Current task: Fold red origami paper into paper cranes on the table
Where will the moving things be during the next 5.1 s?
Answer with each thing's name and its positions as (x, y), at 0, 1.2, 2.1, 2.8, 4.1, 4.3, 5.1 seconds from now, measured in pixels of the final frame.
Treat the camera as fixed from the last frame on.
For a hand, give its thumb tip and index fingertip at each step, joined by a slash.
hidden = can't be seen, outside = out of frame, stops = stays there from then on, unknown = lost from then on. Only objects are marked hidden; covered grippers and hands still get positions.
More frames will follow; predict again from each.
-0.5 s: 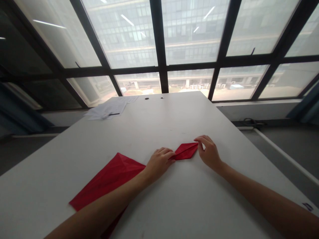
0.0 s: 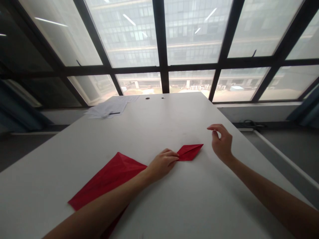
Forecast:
small folded red origami paper: (189, 152) (190, 162) (183, 164) (183, 157) (180, 160) (183, 155) (186, 151)
left hand: (177, 161)/(182, 161) (182, 168)/(183, 168) (183, 162)/(184, 162) (179, 158)/(181, 158) (181, 174)/(176, 152) (177, 165)/(174, 150) (176, 163)/(183, 159)
right hand: (214, 133)/(207, 132) (190, 157)/(189, 156) (188, 159)/(187, 164) (190, 155)/(191, 156) (187, 173)/(183, 152) (192, 163)/(187, 148) (192, 161)/(189, 160)

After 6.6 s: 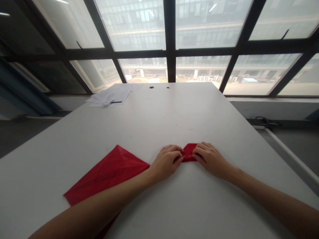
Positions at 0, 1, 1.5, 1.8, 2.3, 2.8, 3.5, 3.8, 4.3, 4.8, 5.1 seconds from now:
left hand: (183, 158)/(184, 160) (173, 154)/(181, 157) (171, 160)/(175, 163) (178, 160)/(176, 162) (177, 157)/(177, 162) (178, 159)/(180, 157) (188, 178)/(191, 158) stops
right hand: (194, 156)/(194, 158) (191, 154)/(194, 158) (191, 155)/(194, 158) (191, 154)/(195, 158) (191, 153)/(193, 156) (191, 153)/(193, 156) (196, 152)/(199, 154) (196, 151)/(199, 154) (196, 151)/(194, 143) (202, 142)/(199, 132) (191, 175)/(186, 152)

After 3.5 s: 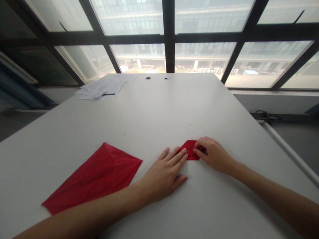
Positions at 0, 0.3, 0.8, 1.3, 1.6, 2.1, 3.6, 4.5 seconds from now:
left hand: (187, 178)/(191, 156) (187, 177)/(191, 156) (186, 177)/(190, 156) (186, 176)/(190, 155) (186, 177)/(190, 154) (181, 186)/(176, 156) (187, 188)/(175, 157) (179, 163)/(185, 157)
right hand: (196, 149)/(199, 152) (196, 149)/(199, 152) (196, 148)/(194, 140) (203, 139)/(200, 128) (191, 174)/(185, 149) (190, 175)/(186, 149) (190, 174)/(186, 149) (198, 158)/(190, 152)

